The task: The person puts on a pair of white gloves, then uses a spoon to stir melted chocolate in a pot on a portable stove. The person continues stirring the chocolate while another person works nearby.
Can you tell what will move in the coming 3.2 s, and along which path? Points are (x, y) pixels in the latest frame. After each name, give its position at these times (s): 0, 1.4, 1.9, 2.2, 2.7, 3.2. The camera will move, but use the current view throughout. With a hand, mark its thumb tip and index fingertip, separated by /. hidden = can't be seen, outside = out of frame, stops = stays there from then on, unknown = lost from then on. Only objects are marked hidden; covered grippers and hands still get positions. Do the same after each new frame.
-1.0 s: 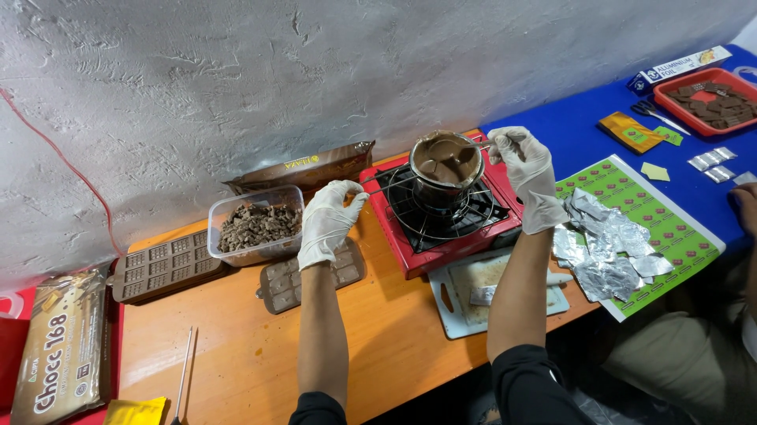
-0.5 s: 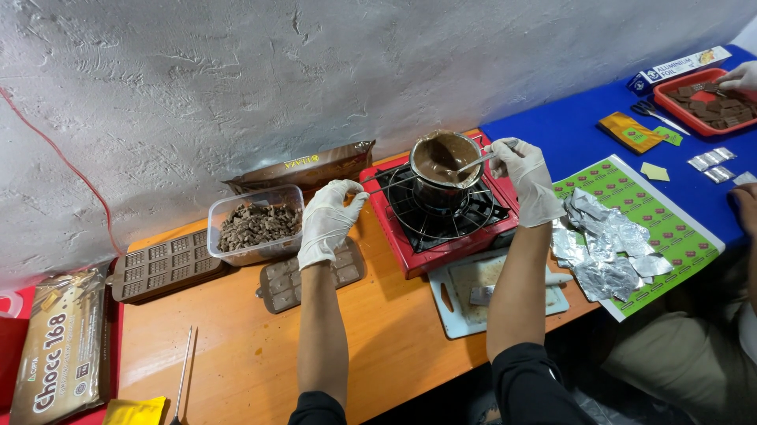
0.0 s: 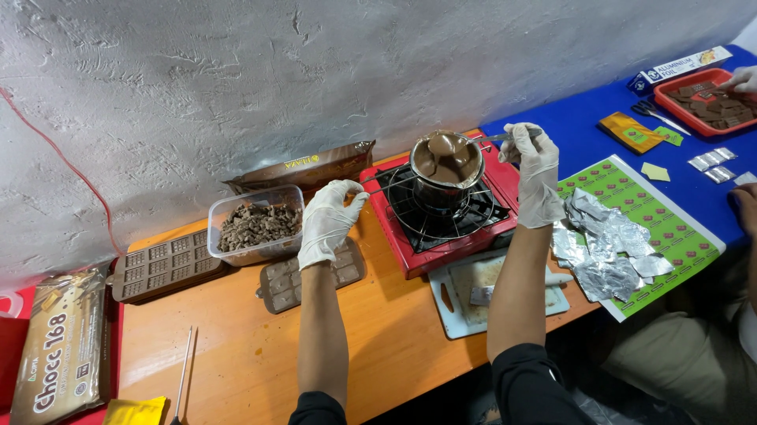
metal spoon: (472, 141) (486, 109) (485, 108) (482, 120) (475, 136) (473, 147)
right hand: (516, 124)/(507, 127) (539, 122)/(530, 116) (538, 122)/(529, 115) (534, 122)/(523, 122) (512, 126)/(506, 129) (494, 132)/(490, 136)

